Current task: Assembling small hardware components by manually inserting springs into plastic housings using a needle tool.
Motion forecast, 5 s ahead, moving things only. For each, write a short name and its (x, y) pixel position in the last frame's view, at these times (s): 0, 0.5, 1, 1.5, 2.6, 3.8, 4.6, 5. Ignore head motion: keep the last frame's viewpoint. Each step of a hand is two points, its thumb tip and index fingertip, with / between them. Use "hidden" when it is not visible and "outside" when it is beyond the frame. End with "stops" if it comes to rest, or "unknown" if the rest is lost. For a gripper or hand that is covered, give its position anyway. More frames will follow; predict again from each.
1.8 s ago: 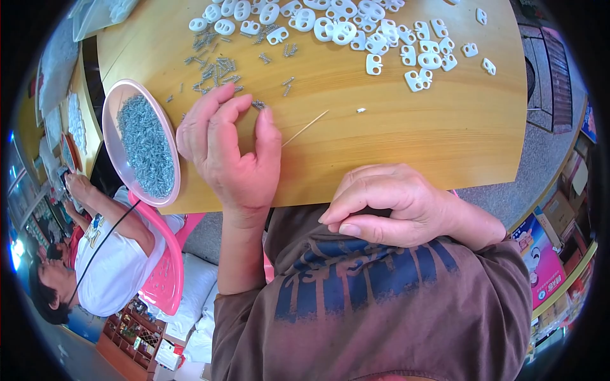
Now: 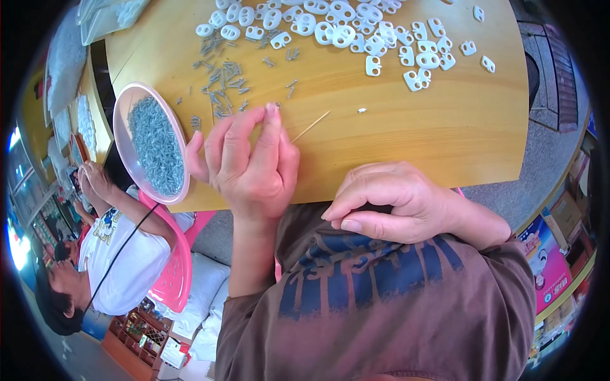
small tangle of metal springs: (276, 105) (270, 101) (261, 96) (262, 188) (275, 233) (256, 210) (247, 184) (279, 174)
small metal coil spring: hidden hidden hidden hidden hidden (257, 236) (269, 113) (267, 113)
left hand: (274, 132)/(276, 113) (271, 118)/(272, 105) (254, 114)/(252, 105) (242, 199)/(251, 174) (258, 242)/(265, 222) (230, 214)/(249, 199) (232, 191)/(246, 181) (268, 181)/(277, 171)
right hand: (348, 226)/(336, 218) (351, 221)/(336, 216) (348, 206)/(329, 196) (292, 207)/(262, 170) (296, 228)/(277, 235) (295, 204)/(272, 220) (288, 108)/(291, 100) (294, 182)/(284, 167)

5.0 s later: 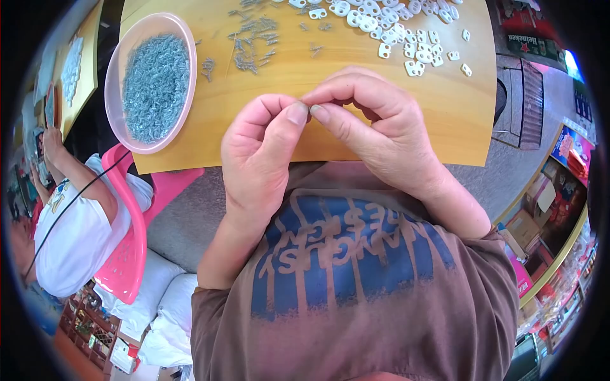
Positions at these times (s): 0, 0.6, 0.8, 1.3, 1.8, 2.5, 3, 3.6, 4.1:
small tangle of metal springs: (307, 107) (318, 122) (310, 123) (299, 109) (287, 64) (300, 107) (324, 114) (322, 112) (314, 115)
left hand: (295, 112)/(303, 106) (313, 128)/(310, 118) (308, 133)/(300, 123) (288, 120)/(283, 117) (283, 73)/(276, 74) (291, 114)/(287, 109) (317, 119)/(306, 111) (322, 124)/(314, 104) (311, 122)/(297, 113)
right hand: (322, 115)/(313, 102) (334, 123)/(321, 95) (330, 126)/(316, 97) (315, 108)/(305, 86) (342, 57)/(337, 48) (339, 94)/(330, 87) (349, 120)/(340, 110) (345, 114)/(338, 115) (339, 109)/(337, 109)

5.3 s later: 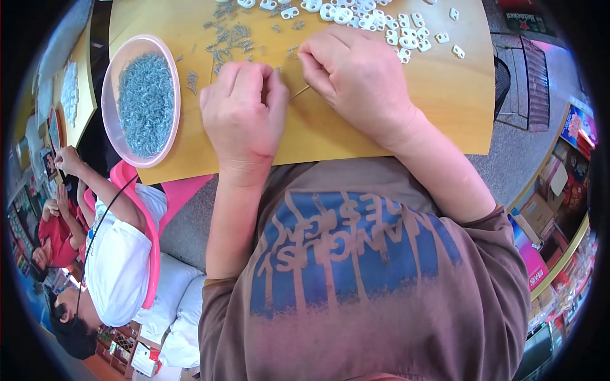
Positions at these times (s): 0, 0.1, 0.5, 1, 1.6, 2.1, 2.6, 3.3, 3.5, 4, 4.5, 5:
left hand: (269, 77)/(267, 79) (269, 73)/(267, 75) (258, 101)/(255, 92) (273, 108)/(268, 107) (194, 37)/(183, 51) unknown
right hand: (314, 55)/(319, 53) (314, 54)/(319, 52) (317, 50)/(314, 47) (337, 51)/(322, 40) (261, 71)/(214, 49) unknown

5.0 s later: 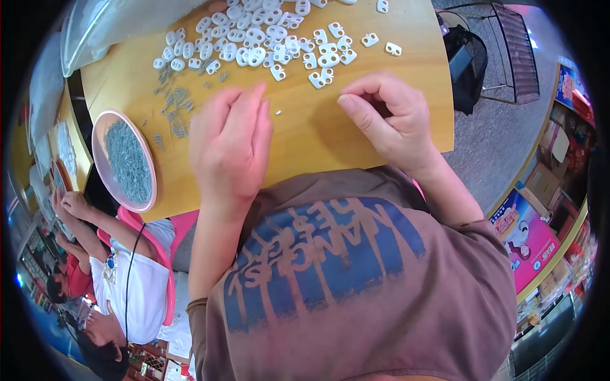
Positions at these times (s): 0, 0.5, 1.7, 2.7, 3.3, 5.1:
flat white two-hole plastic insert: (277, 72) (282, 71) (245, 200) (238, 185) (236, 179) (236, 177)
left hand: (263, 107)/(260, 90) (275, 85)/(279, 73) (239, 209)/(243, 196) (235, 189)/(238, 181) (233, 183)/(237, 176) (233, 181)/(237, 174)
right hand: (346, 103)/(348, 98) (342, 103)/(345, 97) (264, 209)/(245, 191) (274, 114)/(254, 106) (254, 98)/(239, 91) (253, 92)/(255, 87)

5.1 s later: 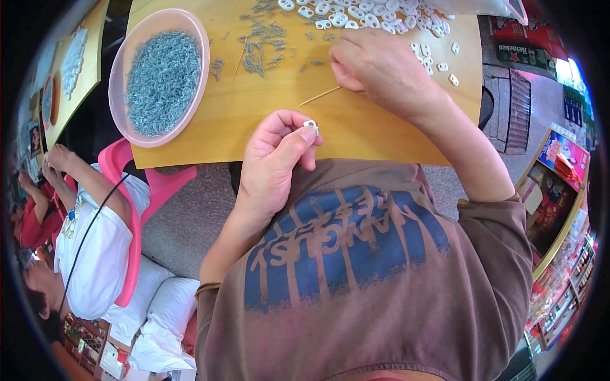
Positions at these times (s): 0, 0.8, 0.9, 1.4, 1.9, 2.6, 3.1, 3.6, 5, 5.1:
small metal coil spring: hidden (323, 59) (327, 59) (322, 93) (320, 120) (313, 121) (307, 124) (309, 126) hidden hidden
flat white two-hole plastic insert: (311, 128) (303, 124) (302, 123) (295, 106) (300, 115) (297, 124) (294, 124) (299, 125) (314, 130) (312, 125)
left hand: (309, 130)/(310, 126) (300, 126)/(302, 123) (298, 125)/(301, 122) (289, 112)/(292, 100) (293, 124)/(293, 104) (292, 131)/(292, 113) (290, 132)/(287, 115) (295, 133)/(291, 118) (306, 141)/(309, 123) (310, 143)/(310, 125)
right hand: (346, 62)/(351, 59) (337, 60)/(341, 57) (342, 57)/(344, 53) (333, 93)/(334, 69) (333, 122)/(332, 98) (329, 122)/(324, 110) (326, 125)/(320, 116) (331, 126)/(323, 113) (335, 137)/(331, 126) (329, 131)/(324, 127)

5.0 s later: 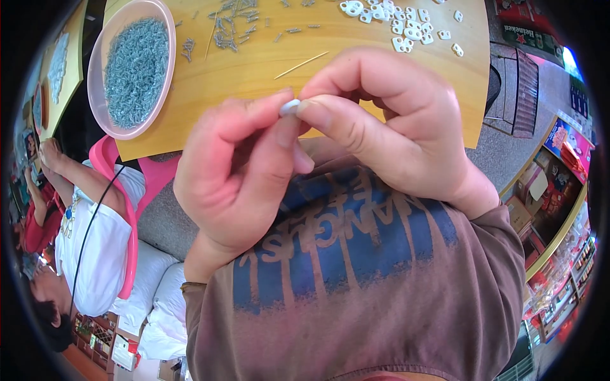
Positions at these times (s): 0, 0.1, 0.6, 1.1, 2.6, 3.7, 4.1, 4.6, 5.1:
small metal coil spring: hidden hidden hidden (294, 82) (293, 94) (311, 78) (312, 86) (317, 92) (321, 94)
flat white two-hole plastic insert: (290, 108) (287, 102) (281, 92) (283, 85) (282, 98) (289, 79) (293, 88) (296, 94) (303, 95)
white oval plastic housing: hidden hidden (358, 7) (358, 7) outside (346, 61) (340, 66) (355, 85) (349, 92)
left hand: (280, 122)/(283, 100) (286, 123)/(284, 103) (279, 102)/(281, 90) (272, 92)/(275, 78) (274, 104)/(277, 90) (274, 91)/(281, 57) (275, 100)/(283, 57) (278, 106)/(286, 65) (291, 106)/(293, 68)
right hand: (314, 116)/(311, 101) (308, 108)/(304, 104) (305, 97)/(303, 103) (383, 52)/(378, 39) (362, 19)/(365, 10) (379, 36)/(338, 54) (375, 56)/(338, 54) (376, 95)/(351, 54) (369, 100)/(341, 58)

